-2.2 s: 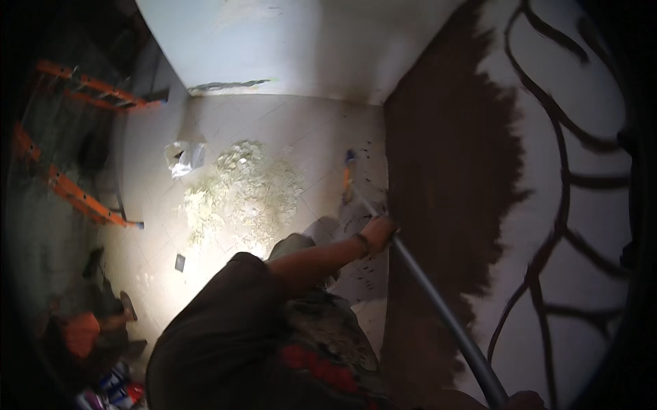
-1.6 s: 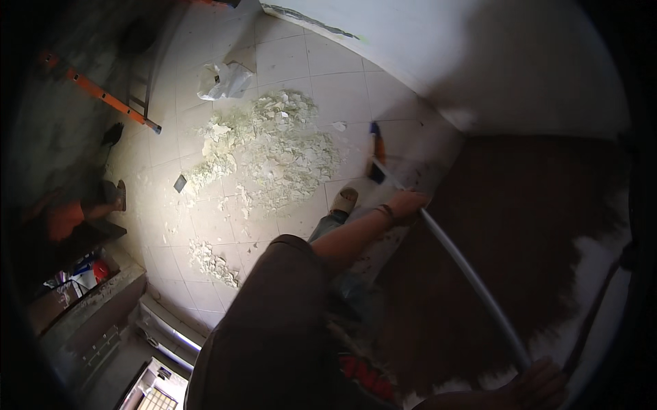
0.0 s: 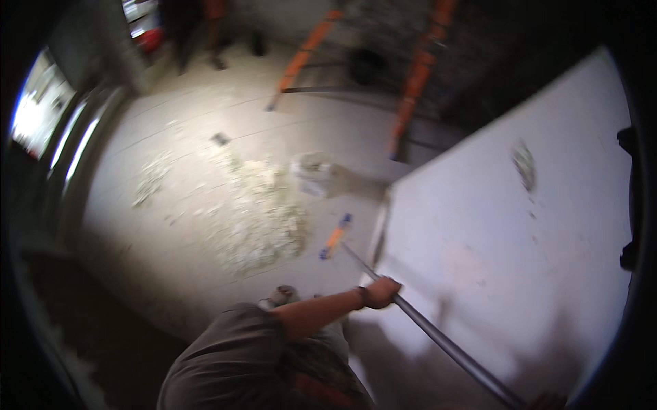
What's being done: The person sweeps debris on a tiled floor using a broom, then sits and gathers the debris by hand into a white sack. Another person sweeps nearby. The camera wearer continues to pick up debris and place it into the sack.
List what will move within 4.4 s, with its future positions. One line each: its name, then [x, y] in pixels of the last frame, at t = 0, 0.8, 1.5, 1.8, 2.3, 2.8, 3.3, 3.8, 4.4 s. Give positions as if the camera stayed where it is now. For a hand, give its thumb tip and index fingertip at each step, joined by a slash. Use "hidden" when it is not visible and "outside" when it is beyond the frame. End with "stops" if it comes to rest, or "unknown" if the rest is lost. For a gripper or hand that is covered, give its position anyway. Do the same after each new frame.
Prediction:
broom with orange and blue bristles: [337, 238] [427, 123] [488, 81] [509, 55] [486, 57] [482, 76] [478, 94] [503, 100] [489, 111]
left hand: [396, 300]/[394, 294] [434, 198]/[435, 194] [464, 108]/[460, 108] [449, 110]/[446, 103] [439, 115]/[434, 115] [432, 108]/[427, 106] [403, 104]/[400, 103] [423, 105]/[421, 104] [414, 109]/[413, 110]

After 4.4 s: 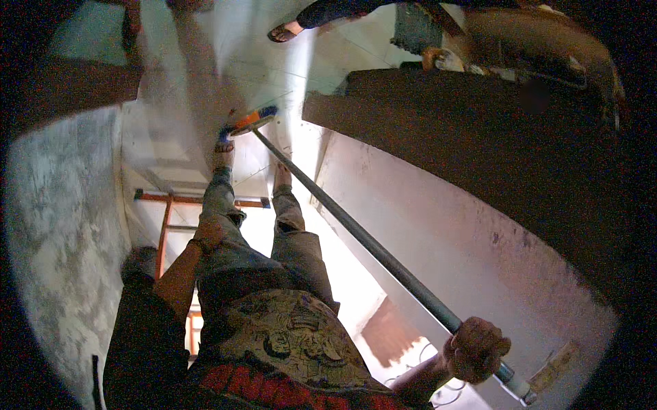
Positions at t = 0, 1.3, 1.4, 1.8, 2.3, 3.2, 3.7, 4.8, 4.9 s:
broom with orange and blue bristles: [250, 123] [365, 331] [359, 336] [342, 347] [327, 339] [343, 338] [356, 350] [421, 264] [437, 255]
left hand: [221, 222]/[217, 216] [323, 232]/[323, 223] [319, 220]/[320, 210] [317, 225]/[320, 216] [334, 266]/[334, 259] [365, 289]/[363, 281] [369, 283]/[370, 273] [468, 314]/[469, 314] [486, 293]/[484, 292]
right hand: [501, 344]/[489, 351] outside outside outside outside outside/[370, 409] outside unknown

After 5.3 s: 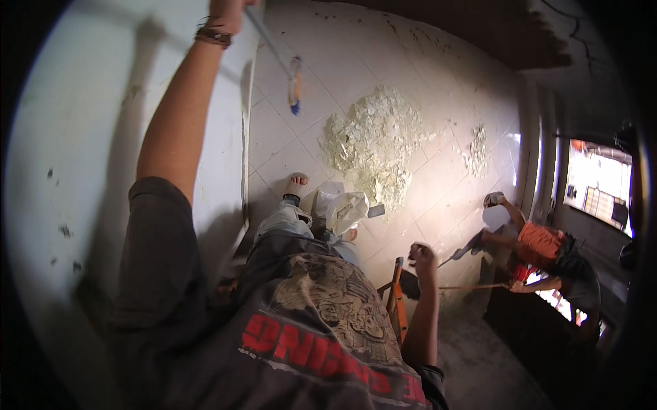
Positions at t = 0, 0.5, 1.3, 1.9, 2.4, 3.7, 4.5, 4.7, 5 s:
broom with orange and blue bristles: [295, 82] [259, 82] [299, 61] [304, 64] stops
white woven sack: [340, 209] [340, 209] [340, 209] [340, 209] [340, 209] [340, 209] [353, 147] [356, 114] [351, 89]
left hand: outside [213, 12]/[210, 25] outside/[225, 1] [257, 142]/[261, 134] [282, 143]/[276, 139] [333, 164]/[326, 150] [350, 132]/[345, 128] [348, 97]/[338, 97] [345, 71]/[336, 69]
right hand: [413, 246]/[412, 247] [391, 272]/[389, 273] [335, 216]/[346, 222] [322, 237]/[320, 243] [331, 240]/[322, 247] [350, 184]/[359, 187] [376, 154]/[377, 149] [383, 117]/[383, 113] [374, 93]/[378, 90]

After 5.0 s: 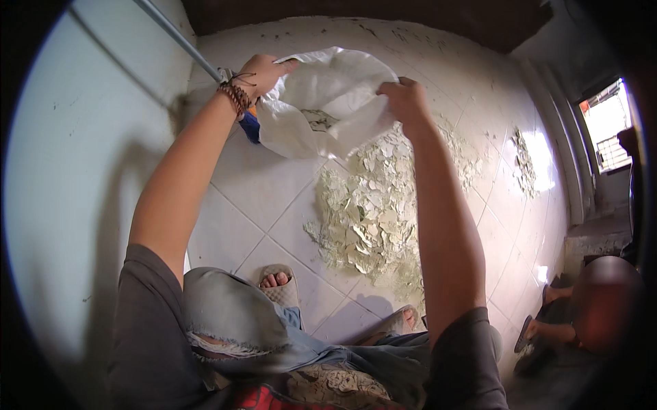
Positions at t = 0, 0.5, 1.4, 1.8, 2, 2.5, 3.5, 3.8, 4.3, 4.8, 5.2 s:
dark rectangular sandpaper sheet: [437, 311] [437, 311] [478, 289] [476, 192] [439, 168] [395, 107] hidden hidden hidden hidden hidden
right hand: [376, 91]/[379, 88] [487, 245]/[491, 238] [479, 302]/[477, 294] [494, 207]/[491, 183] [462, 175]/[454, 158] [406, 105]/[405, 101] [453, 255]/[463, 248] [459, 279]/[466, 270] [443, 272]/[454, 259] [423, 248]/[437, 230] [440, 241]/[452, 236]

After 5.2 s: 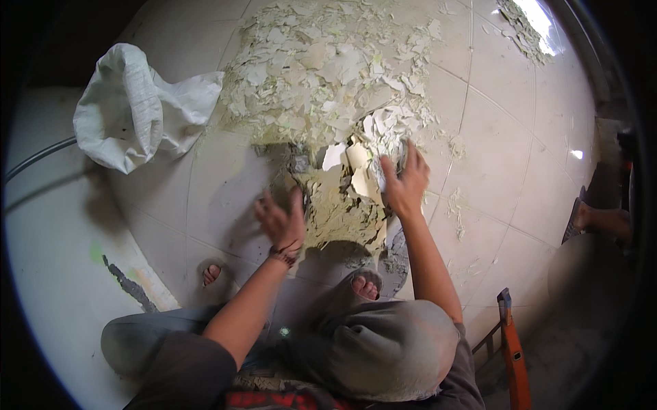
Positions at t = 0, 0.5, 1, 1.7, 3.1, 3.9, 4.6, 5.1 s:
bunch of peeled paint flakes: [344, 190] [332, 193] [329, 190] [337, 183] [332, 167] [305, 165] [251, 168] [209, 164]
left hand: [297, 187]/[261, 192] [292, 173]/[285, 176] [284, 174]/[291, 169] [287, 163]/[323, 157] [332, 162]/[340, 161] [317, 182]/[317, 164] [285, 202]/[286, 156] [264, 187]/[268, 137]
right hand: [380, 163]/[410, 145] [339, 169]/[375, 139] [329, 178]/[369, 142] [327, 169]/[365, 127] [329, 192]/[358, 140] [310, 211]/[323, 152] [276, 230]/[303, 106] [239, 238]/[238, 38]

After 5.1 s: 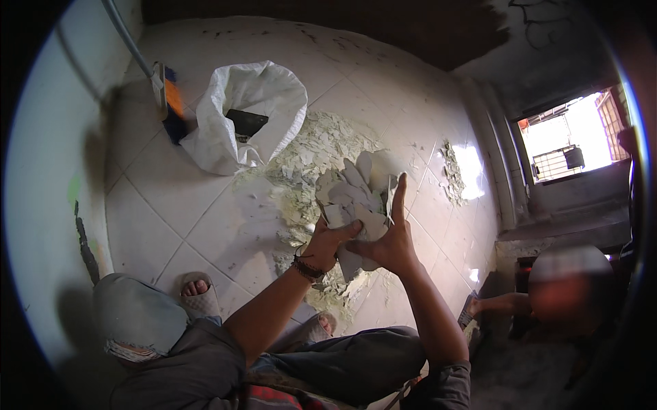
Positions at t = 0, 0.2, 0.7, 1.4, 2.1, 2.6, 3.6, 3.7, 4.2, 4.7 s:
white woven sack: [246, 118] [246, 118] [246, 118] [246, 118] [246, 118] [225, 131] [220, 133] [223, 136] [241, 120] [242, 122]
bunch of peeled paint flakes: [354, 203] [356, 199] [360, 197] [256, 100] [255, 107] [259, 119] [253, 137] [242, 138] [226, 118] [226, 123]
left hand: [359, 224]/[353, 204] [358, 223]/[352, 199] [365, 221]/[361, 196] [277, 103]/[290, 100] [242, 117]/[268, 111] [236, 138]/[249, 151] [223, 149]/[232, 149] [210, 152]/[223, 154] [196, 136]/[211, 139] [185, 125]/[193, 132]
right hand: [350, 241]/[406, 176] [348, 238]/[395, 181] [353, 233]/[383, 182] [283, 119]/[276, 94] [259, 126]/[265, 111] [265, 123]/[270, 123] [243, 108]/[245, 121] [245, 104]/[258, 115] [302, 109]/[309, 116] [308, 104]/[317, 100]

